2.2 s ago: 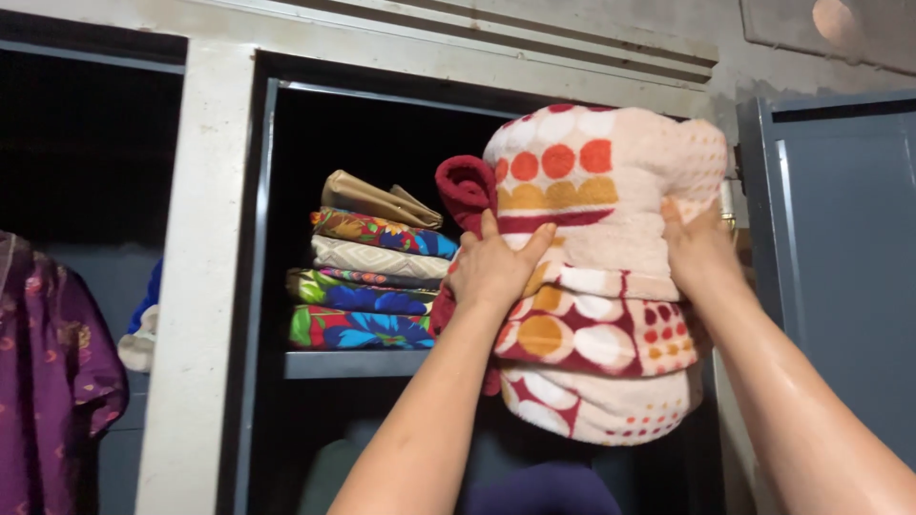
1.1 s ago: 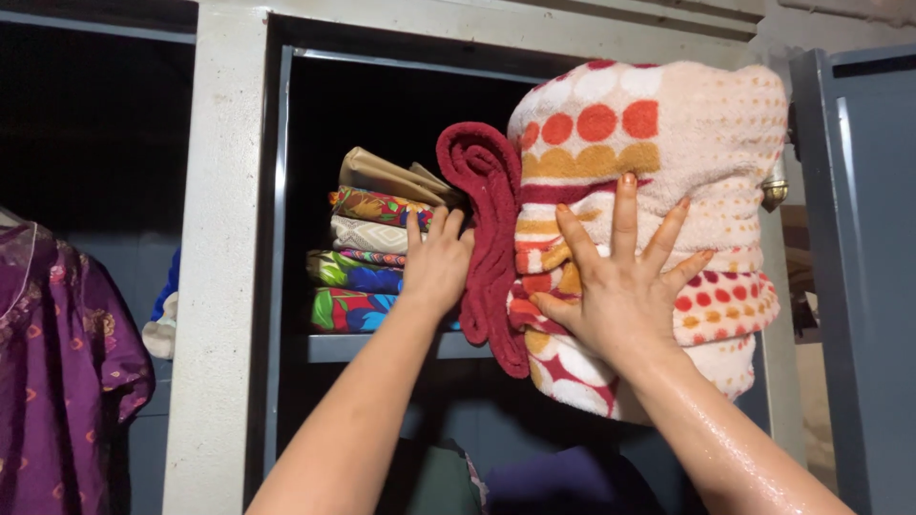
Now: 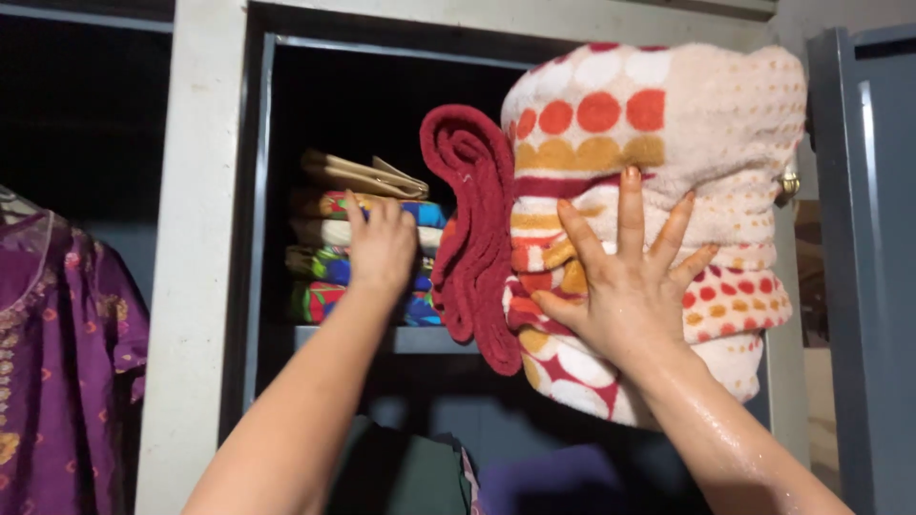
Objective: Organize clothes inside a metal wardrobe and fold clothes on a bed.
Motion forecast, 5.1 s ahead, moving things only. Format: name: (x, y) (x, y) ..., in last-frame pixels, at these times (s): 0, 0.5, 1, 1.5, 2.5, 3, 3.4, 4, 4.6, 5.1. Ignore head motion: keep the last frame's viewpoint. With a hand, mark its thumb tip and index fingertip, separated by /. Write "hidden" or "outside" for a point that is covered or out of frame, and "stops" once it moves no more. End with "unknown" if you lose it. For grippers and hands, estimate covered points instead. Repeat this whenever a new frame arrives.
folded dotted blankets with red towel: (623, 232) (622, 233) (614, 219) (615, 217) (603, 220) (609, 214) (595, 216) (590, 221) (589, 215) (588, 207)
stack of folded floral sheets: (366, 250) (371, 250) (379, 246) (389, 242) (399, 238) stops
left hand: (404, 231)/(402, 221) (439, 310)/(423, 273) (421, 290)/(418, 286) (424, 286)/(425, 285) (506, 257)/(467, 210) (606, 250)/(578, 186) (604, 257)/(579, 195) (604, 285)/(579, 228) (602, 318)/(582, 265) (564, 277)/(555, 251)
right hand: (537, 305)/(561, 209) (536, 309)/(562, 211) (557, 275)/(570, 190) (575, 270)/(588, 190) (617, 276)/(652, 221) (587, 288)/(646, 209) (589, 289)/(636, 216) (611, 299)/(649, 252) (635, 354)/(674, 319) (579, 300)/(603, 264)

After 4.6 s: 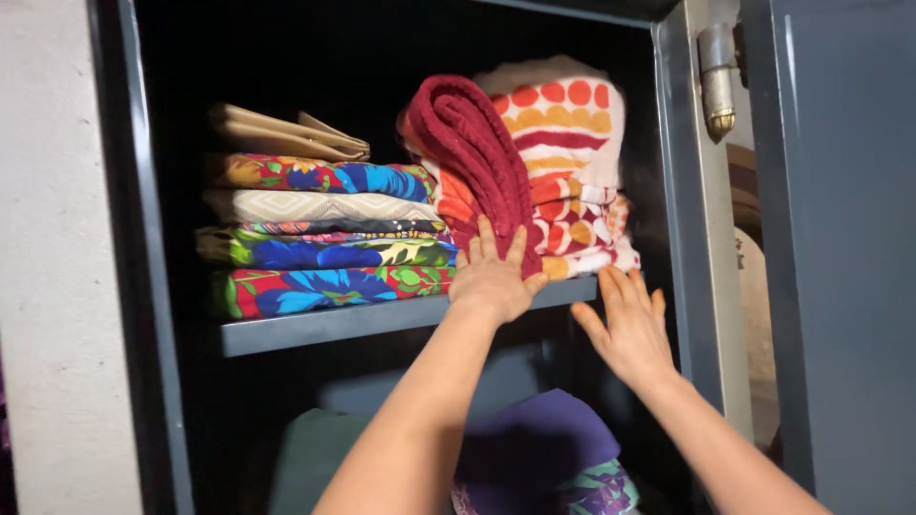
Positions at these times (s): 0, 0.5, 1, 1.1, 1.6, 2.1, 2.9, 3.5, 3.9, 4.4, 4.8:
folded dotted blankets with red towel: (522, 175) (522, 165) (538, 166) (539, 166) (536, 170) (525, 179) (523, 175) (543, 173) stops
stack of folded floral sheets: (329, 222) (329, 222) (329, 222) (329, 222) (329, 222) (329, 222) (329, 222) (331, 215) (332, 209) (335, 220) (365, 200)
left hand: (544, 280)/(518, 228) (502, 242)/(490, 215) (495, 84)/(450, 58) (519, 85)/(465, 57) (516, 114)/(464, 80) (521, 223)/(502, 157) (527, 256)/(505, 182) (458, 296)/(431, 251) (360, 298)/(331, 266) (368, 312)/(330, 270) (454, 435)/(421, 347)
right hand: (576, 311)/(608, 271) (520, 264)/(540, 224) (513, 273)/(532, 185) (515, 273)/(533, 186) (509, 272)/(510, 194) (525, 254)/(525, 187) (519, 255)/(502, 165) (459, 281)/(458, 232) (378, 304)/(371, 283) (359, 335)/(377, 264) (465, 471)/(466, 366)

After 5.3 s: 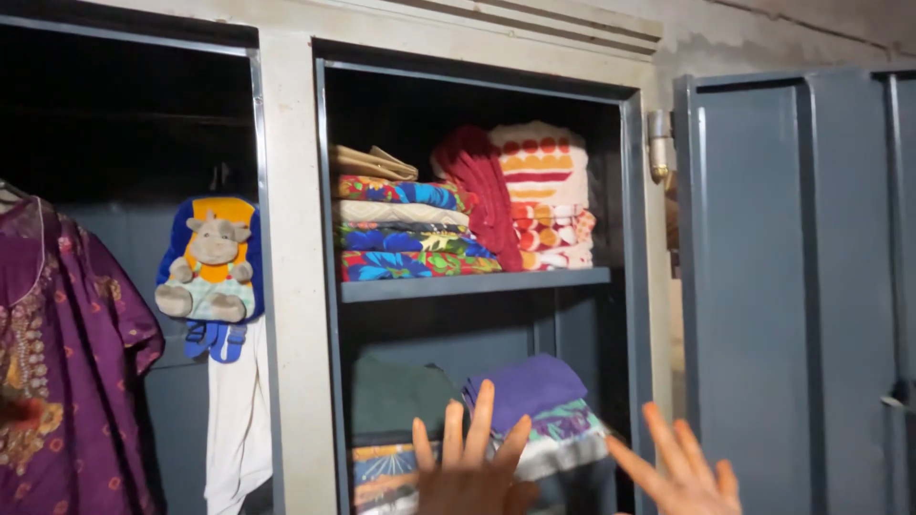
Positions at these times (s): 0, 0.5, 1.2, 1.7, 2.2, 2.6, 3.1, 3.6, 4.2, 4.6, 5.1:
left hand: (530, 494)/(523, 421) outside/(511, 496) outside outside outside unknown
right hand: (607, 490)/(604, 418) outside/(738, 508) outside outside outside outside unknown

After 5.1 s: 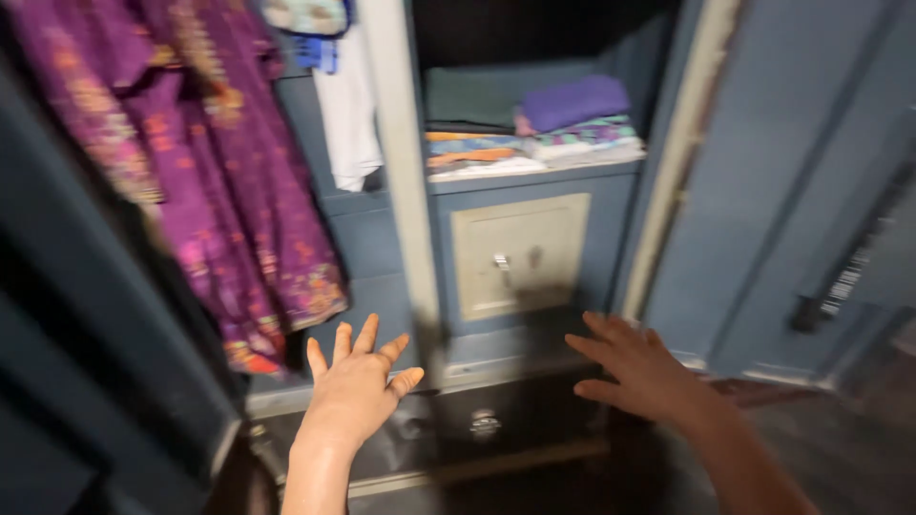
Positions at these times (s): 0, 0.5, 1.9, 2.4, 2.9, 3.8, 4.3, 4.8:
left hand: (416, 376)/(400, 338) (605, 348)/(594, 309) outside outside unknown
right hand: (579, 391)/(573, 337) (790, 426)/(792, 366) unknown

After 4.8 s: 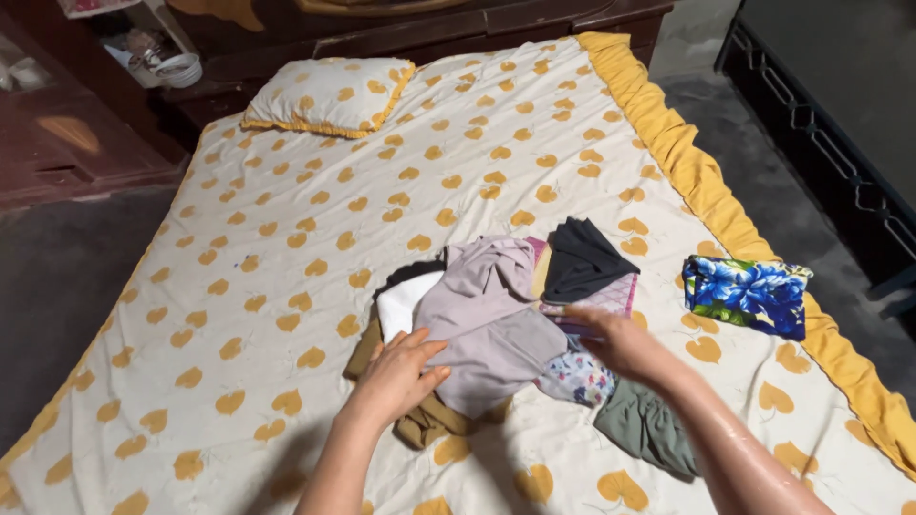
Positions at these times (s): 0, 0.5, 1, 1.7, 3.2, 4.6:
lilac trousers: (484, 332) (484, 332) (489, 325) (496, 320) (502, 295) (452, 347)
left hand: (444, 373)/(439, 345) (500, 364)/(498, 353) (502, 361)/(509, 346) (455, 347)/(463, 334) (281, 228)/(285, 232) (431, 395)/(436, 388)
right hand: (580, 342)/(567, 311) (532, 357)/(527, 339) (508, 388)/(520, 379) (571, 321)/(564, 316) (721, 135)/(710, 128) (538, 377)/(540, 367)

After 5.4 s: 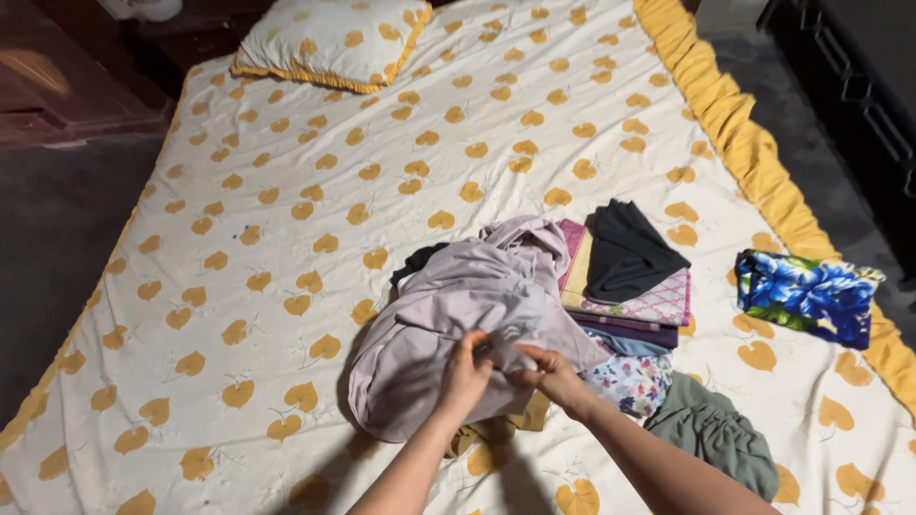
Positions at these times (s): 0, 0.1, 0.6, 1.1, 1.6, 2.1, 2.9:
lilac trousers: (458, 336) (460, 332) (479, 344) (493, 375) (502, 379) (506, 374) (510, 390)
left hand: (485, 361)/(481, 333) (476, 362)/(479, 318) (499, 366)/(499, 342) (520, 373)/(519, 354) (542, 389)/(529, 375) (547, 379)/(532, 368) (530, 375)/(528, 355)
right hand: (518, 376)/(508, 350) (517, 383)/(502, 364) (560, 368)/(536, 361) (552, 356)/(535, 355) (561, 342)/(549, 345) (569, 338)/(556, 339) (567, 364)/(546, 351)

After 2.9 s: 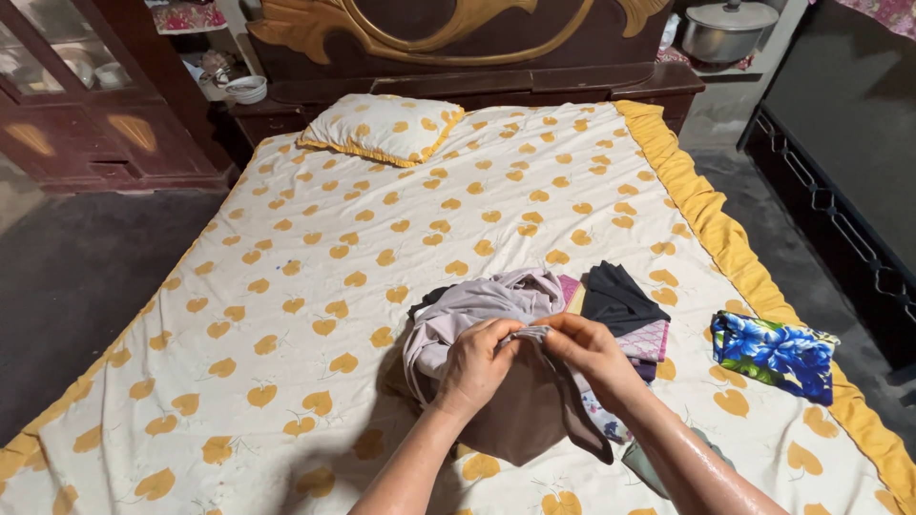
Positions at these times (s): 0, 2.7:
lilac trousers: (504, 369) (610, 379)
left hand: (519, 342)/(519, 327) (373, 368)/(369, 362)

